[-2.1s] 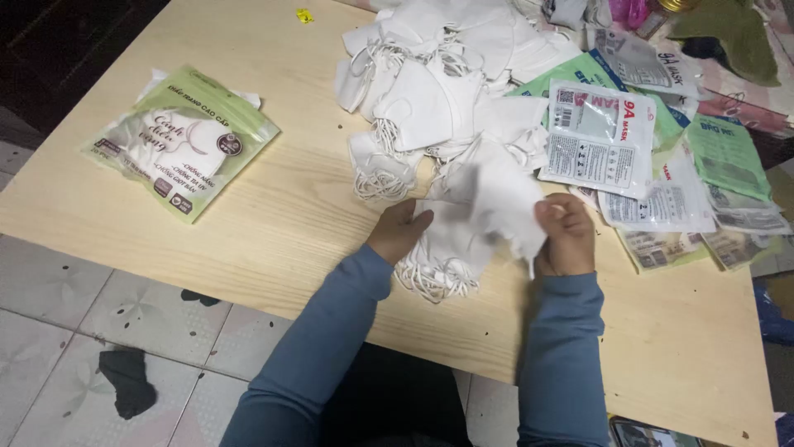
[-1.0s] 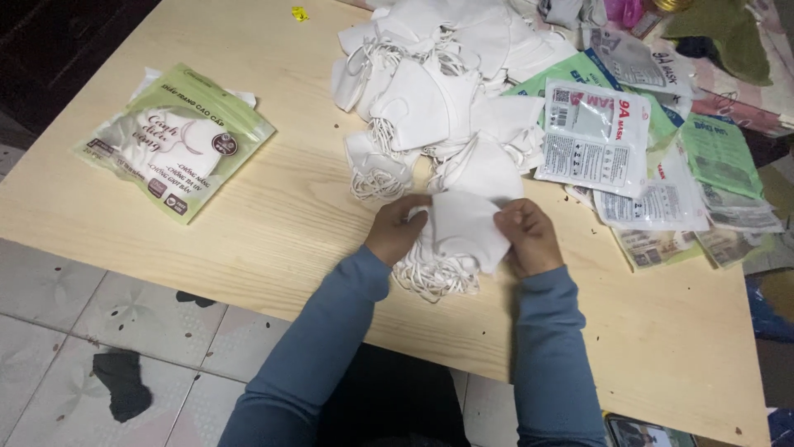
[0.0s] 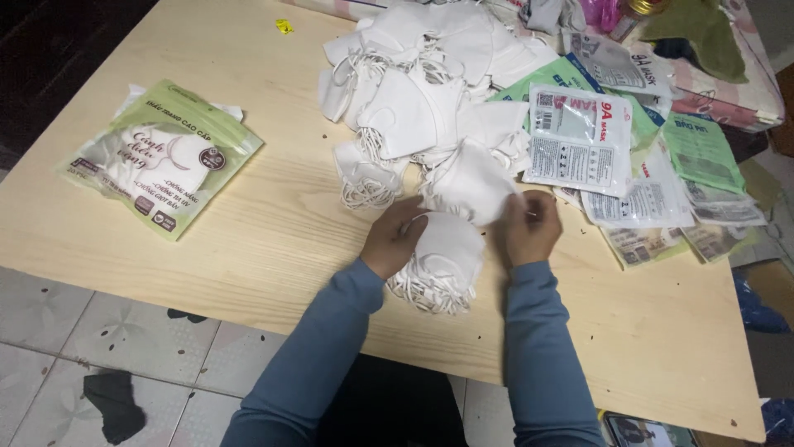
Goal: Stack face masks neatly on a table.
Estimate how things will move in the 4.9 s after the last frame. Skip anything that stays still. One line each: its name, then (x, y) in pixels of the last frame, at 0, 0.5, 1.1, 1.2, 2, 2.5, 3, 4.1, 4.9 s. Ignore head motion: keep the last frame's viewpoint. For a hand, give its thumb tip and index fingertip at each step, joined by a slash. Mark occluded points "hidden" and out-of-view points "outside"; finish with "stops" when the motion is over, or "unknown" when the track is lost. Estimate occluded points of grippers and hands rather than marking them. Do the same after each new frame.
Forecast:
white face mask: (476, 184) (452, 231) (455, 249) (449, 256) hidden hidden hidden hidden hidden
white face mask: hidden (470, 176) (470, 176) (470, 176) (461, 234) (452, 236) hidden hidden hidden
white face mask: hidden hidden hidden hidden (468, 174) (468, 174) (479, 185) (456, 239) (456, 238)
left hand: (422, 215)/(427, 206) (414, 202)/(423, 202) (417, 214)/(422, 221) (421, 224)/(426, 230) (419, 216)/(422, 211) (426, 209)/(429, 202) (423, 219)/(429, 211) (417, 205)/(422, 204) (411, 204)/(417, 202)
right hand: (516, 195)/(523, 196) (484, 217)/(492, 215) (483, 204)/(510, 187) (490, 201)/(508, 191) (493, 226)/(500, 224) (501, 202)/(504, 204) (509, 191)/(520, 189) (484, 226)/(487, 220) (486, 226)/(496, 205)

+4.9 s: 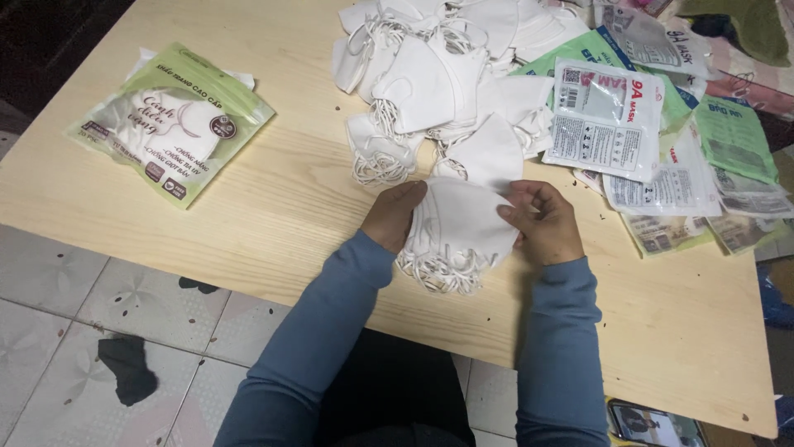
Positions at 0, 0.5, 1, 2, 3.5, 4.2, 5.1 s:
stack of white face masks: (457, 228) (457, 230) (459, 233) (452, 235) (435, 218) (453, 229) (446, 232)
white face mask: hidden hidden hidden hidden (505, 202) (460, 225) (448, 231)
left hand: (423, 183)/(429, 182) (435, 178)/(442, 181) (434, 205)/(435, 170) (437, 187)/(438, 168) (422, 187)/(428, 189) (434, 196)/(442, 195) (434, 194)/(438, 199)
right hand: (500, 208)/(512, 187) (499, 202)/(509, 196) (494, 191)/(509, 175) (513, 192)/(517, 189) (508, 209)/(527, 190) (479, 202)/(488, 190) (519, 191)/(546, 172)

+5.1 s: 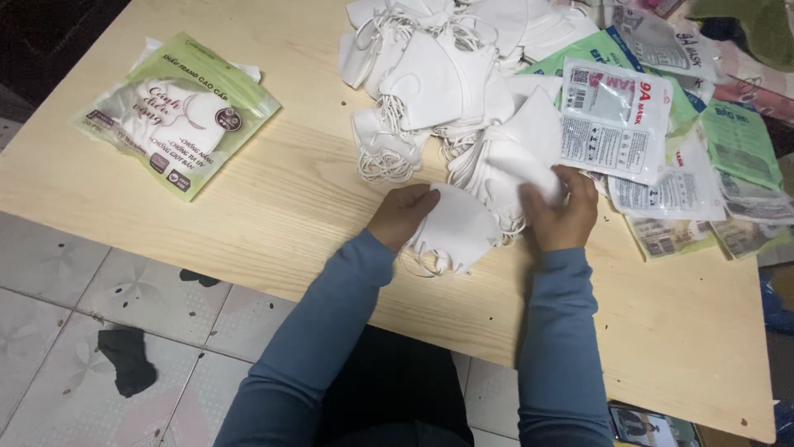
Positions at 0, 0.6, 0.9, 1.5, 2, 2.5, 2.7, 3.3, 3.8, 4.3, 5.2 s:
white face mask: hidden hidden hidden hidden hidden hidden hidden (509, 168) (531, 185) (466, 224) hidden
left hand: (441, 190)/(445, 195) (428, 179)/(434, 181) (441, 186)/(443, 187) (440, 196)/(446, 202) (442, 202)/(449, 208) (426, 185)/(432, 186) (431, 186)/(438, 188) (442, 198)/(448, 200) (430, 199)/(433, 197) (438, 192)/(442, 189) (440, 197)/(443, 197)
right hand: (526, 189)/(554, 170) (490, 200)/(500, 199) (478, 204)/(484, 205) (506, 195)/(540, 176) (517, 189)/(529, 183) (486, 205)/(493, 199) (477, 208)/(483, 203) (510, 197)/(538, 176) (565, 181)/(568, 187) (477, 210)/(487, 209) (564, 182)/(573, 180)

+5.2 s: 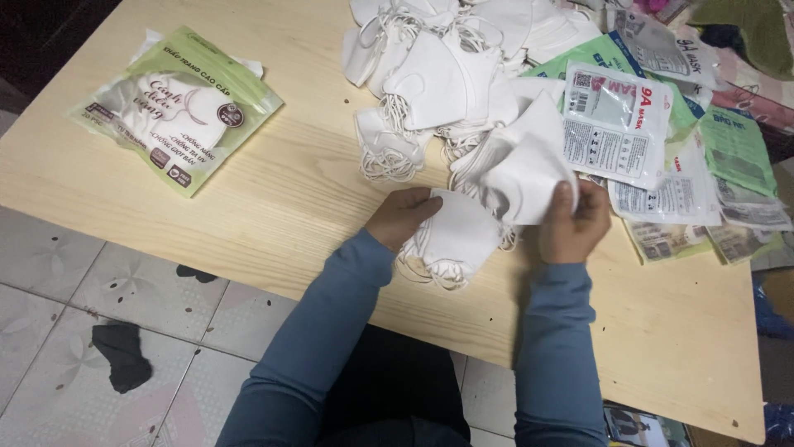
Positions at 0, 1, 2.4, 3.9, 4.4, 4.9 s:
white face mask: (528, 181) (470, 229) hidden hidden hidden hidden
white face mask: hidden hidden hidden (517, 196) (469, 225) (469, 230)
right hand: (567, 184)/(575, 183) (510, 196)/(511, 197) (489, 212)/(497, 212) (550, 187)/(557, 187) (488, 208)/(496, 208) (484, 214)/(492, 211)

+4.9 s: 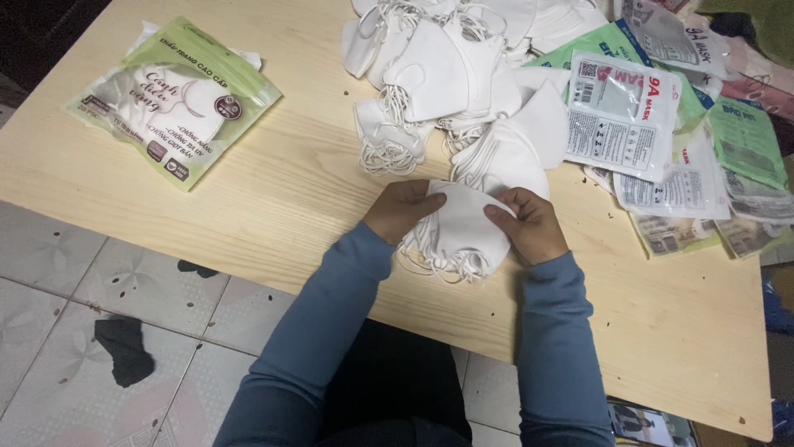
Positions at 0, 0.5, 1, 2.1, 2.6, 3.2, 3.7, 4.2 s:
white face mask: hidden (515, 162) (536, 179) (472, 219) hidden hidden hidden hidden
white face mask: hidden hidden hidden hidden (532, 185) (470, 220) hidden hidden
left hand: (449, 196)/(449, 188) (448, 196)/(449, 188) (446, 193)/(444, 186) (436, 196)/(438, 179) (437, 205)/(452, 192) (457, 194)/(452, 190) (449, 209)/(449, 204) (460, 184)/(463, 183)
right hand: (487, 207)/(495, 204) (515, 192)/(549, 168) (576, 177)/(584, 182) (516, 191)/(547, 175) (572, 178)/(579, 180) (494, 201)/(497, 195) (520, 195)/(545, 180) (543, 186)/(550, 186)

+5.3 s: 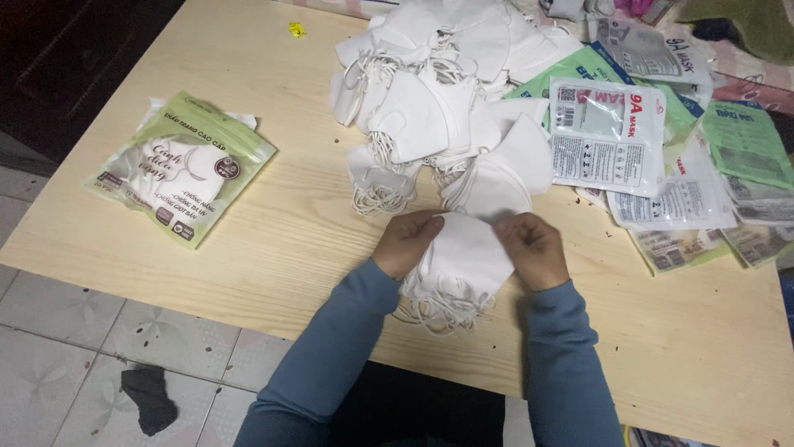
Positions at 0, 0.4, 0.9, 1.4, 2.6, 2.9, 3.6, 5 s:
white face mask: hidden (500, 195) (527, 191) (470, 243) hidden hidden hidden hidden
white face mask: hidden hidden hidden hidden (506, 221) (469, 242) (468, 246) hidden
left hand: (443, 212)/(447, 210) (439, 219)/(445, 219) (438, 214)/(443, 211) (434, 210)/(442, 209) (435, 209)/(438, 210) (429, 206)/(439, 207) (438, 214)/(442, 213) (428, 211)/(431, 209)
right hand: (499, 222)/(501, 227) (509, 223)/(535, 207) (565, 202)/(575, 207) (500, 230)/(506, 230) (533, 212)/(538, 213) (496, 225)/(502, 227) (503, 218)/(530, 201) (497, 211)/(503, 214)

